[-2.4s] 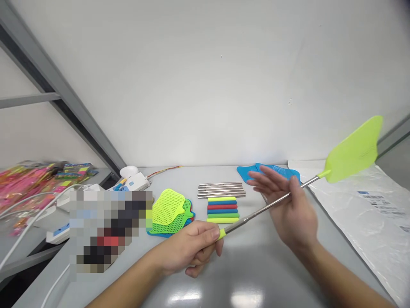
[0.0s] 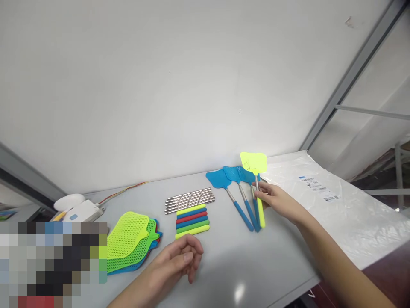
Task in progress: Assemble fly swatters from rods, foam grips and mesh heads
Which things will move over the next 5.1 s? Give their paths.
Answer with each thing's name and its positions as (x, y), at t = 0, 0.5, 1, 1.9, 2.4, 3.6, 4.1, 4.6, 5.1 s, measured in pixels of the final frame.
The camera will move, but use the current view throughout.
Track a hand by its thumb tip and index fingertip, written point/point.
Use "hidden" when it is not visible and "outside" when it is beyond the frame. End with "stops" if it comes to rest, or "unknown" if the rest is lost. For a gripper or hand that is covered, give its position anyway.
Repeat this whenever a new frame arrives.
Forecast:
assembled yellow-green fly swatter: (257, 182) (249, 186) (253, 186) (234, 186) stops
telescopic metal rod: hidden hidden hidden hidden hidden (225, 197) (229, 197) (225, 201) (219, 210)
yellow-green foam grip: (193, 231) (193, 231) (193, 231) (193, 231) (193, 231) (204, 263) (208, 252) (210, 252) (208, 260)
left hand: (193, 251)/(202, 256) (195, 253)/(202, 258) (243, 239)/(244, 226) (247, 252)/(243, 229) (140, 235)/(143, 225) (207, 271)/(204, 263) (225, 254)/(214, 247) (222, 251)/(221, 253) (223, 260)/(210, 267)
right hand: (255, 190)/(251, 192) (250, 193)/(248, 194) (249, 189)/(250, 186) (251, 196)/(248, 187) (190, 192)/(190, 196) (226, 178)/(227, 201) (231, 179)/(233, 202) (221, 189)/(227, 223) (204, 212)/(221, 237)

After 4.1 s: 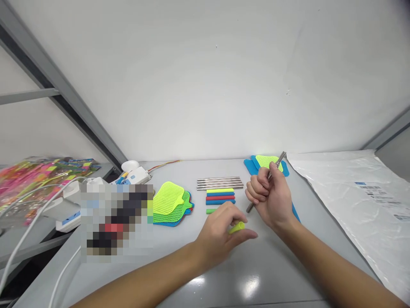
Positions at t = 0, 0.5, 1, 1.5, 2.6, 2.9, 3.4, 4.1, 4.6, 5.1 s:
telescopic metal rod: (266, 181) (268, 180) (263, 187) (260, 199) hidden hidden (235, 202) (231, 207) (226, 206) (230, 201)
yellow-green foam grip: (236, 228) (238, 228) (234, 235) (235, 236) hidden hidden (232, 227) (219, 254) (222, 245) (221, 248)
yellow-green mesh swatter head: (168, 198) (168, 198) (168, 198) (168, 198) (168, 198) (168, 198) (168, 198) (163, 201) (174, 178) (233, 159)
left hand: (255, 233)/(243, 225) (252, 230)/(249, 232) (251, 238)/(237, 240) (256, 242)/(248, 240) (250, 235)/(264, 232) (250, 234)/(262, 234) (247, 222)/(238, 229) (235, 217)/(233, 240) (230, 214)/(230, 238) (231, 204)/(237, 227)
right hand: (271, 162)/(270, 187) (266, 167)/(268, 203) (248, 185)/(259, 214) (245, 200)/(254, 228) (231, 196)/(233, 224) (229, 195)/(232, 220) (219, 163)/(219, 171) (170, 196)/(182, 185) (181, 167)/(187, 175) (242, 164)/(241, 163)

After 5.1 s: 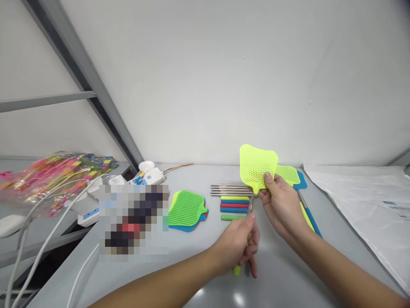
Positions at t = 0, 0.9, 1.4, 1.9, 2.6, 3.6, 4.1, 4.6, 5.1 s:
telescopic metal rod: (250, 210) (249, 210) (249, 210) (247, 207) (247, 210) (270, 201) (296, 200) (287, 190) (321, 189)
yellow-green foam grip: (240, 259) (238, 262) (236, 263) (234, 257) (235, 258) (234, 276) (231, 277) (224, 271) (220, 272)
yellow-green mesh swatter head: (258, 167) (263, 169) (262, 169) (261, 165) (266, 159) (318, 134) (397, 121) (385, 107) outside
left hand: (253, 213)/(257, 238) (250, 214)/(253, 240) (250, 212)/(248, 235) (248, 206)/(247, 230) (244, 203)/(251, 225) (256, 219)/(262, 241) (266, 227)/(266, 251) (259, 217)/(256, 240) (263, 226)/(255, 249)
right hand: (266, 172)/(263, 171) (268, 178)/(262, 170) (263, 179)/(257, 170) (257, 181)/(248, 178) (252, 189)/(244, 190) (268, 186)/(257, 207) (319, 160)/(312, 181) (269, 187)/(265, 215) (339, 158)/(327, 182)

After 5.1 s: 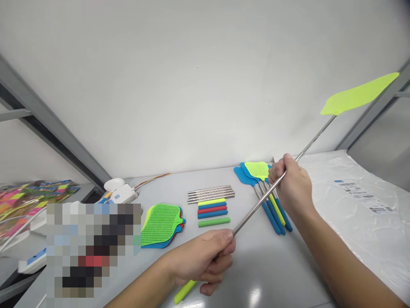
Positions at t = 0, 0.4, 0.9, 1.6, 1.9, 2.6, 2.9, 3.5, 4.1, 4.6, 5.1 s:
telescopic metal rod: (275, 184) (264, 187) (275, 174) (284, 168) (284, 170) (288, 171) (308, 171) (286, 166) (274, 166) (280, 171) (280, 179)
yellow-green foam grip: (188, 288) (189, 281) (185, 288) (179, 287) (178, 288) (183, 284) (220, 251) (218, 249) (216, 247) stops
yellow-green mesh swatter head: (359, 94) (343, 102) (365, 67) (373, 62) (371, 69) (364, 87) (400, 87) (363, 75) (333, 78) (340, 90) (354, 104)
left hand: (231, 229)/(225, 254) (228, 225)/(223, 249) (225, 222)/(222, 250) (225, 225)/(220, 252) (227, 223)/(218, 250) (228, 232)/(222, 255) (232, 233)/(224, 259) (229, 225)/(222, 252) (228, 222)/(221, 249) (229, 227)/(220, 253) (227, 226)/(218, 252)
right hand: (287, 154)/(282, 176) (276, 157)/(269, 175) (253, 178)/(249, 204) (249, 184)/(246, 208) (254, 178)/(251, 205) (284, 157)/(284, 180) (305, 154)/(301, 171) (259, 175)/(258, 193) (246, 183)/(234, 195) (237, 197)/(217, 218) (261, 175)/(241, 185)

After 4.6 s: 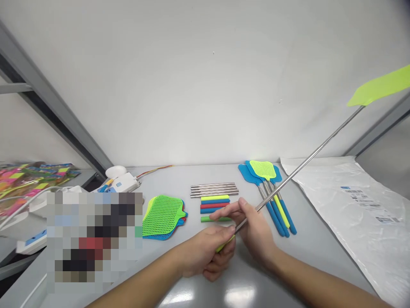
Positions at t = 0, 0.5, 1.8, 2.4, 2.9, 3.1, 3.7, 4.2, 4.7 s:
telescopic metal rod: (295, 172) (293, 181) (259, 207) (238, 214) (235, 205) (234, 209) (291, 183) (267, 184) (266, 185)
yellow-green foam grip: (221, 246) (218, 245) (217, 245) (216, 238) (213, 233) (214, 234) (281, 216) (272, 210) (276, 210)
yellow-green mesh swatter head: (381, 86) (401, 103) (328, 166) (282, 179) (271, 171) (269, 172) (310, 144) (263, 157) (264, 161)
left hand: (235, 225)/(224, 250) (233, 224)/(221, 249) (232, 223)/(221, 248) (227, 216)/(220, 243) (225, 211)/(217, 236) (224, 212)/(216, 238) (251, 253)/(254, 261) (253, 259)/(250, 262) (253, 259)/(250, 262)
right hand: (246, 195)/(223, 215) (272, 174)/(251, 183) (261, 185)/(236, 191) (250, 191)/(229, 198) (271, 170)/(264, 158) (269, 172)/(263, 158) (306, 142)/(302, 147) (261, 152)/(263, 153) unknown

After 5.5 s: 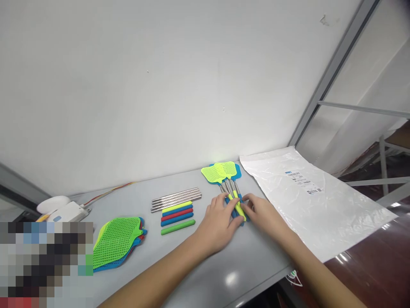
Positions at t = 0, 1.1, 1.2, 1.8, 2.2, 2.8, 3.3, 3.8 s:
assembled yellow-green fly swatter: (231, 184) (235, 186) (234, 186) (234, 186) (235, 185) (234, 183) (238, 187) (235, 191)
left hand: (242, 218)/(241, 201) (243, 226)/(238, 203) (244, 227)/(238, 203) (244, 229)/(238, 202) (242, 228)/(234, 200) stops
right hand: (242, 203)/(242, 201) (247, 212)/(238, 203) (247, 211)/(239, 204) (244, 210)/(238, 201) (236, 195)/(240, 198) (233, 191)/(235, 186) (240, 194)/(242, 196) (240, 201)/(243, 201)

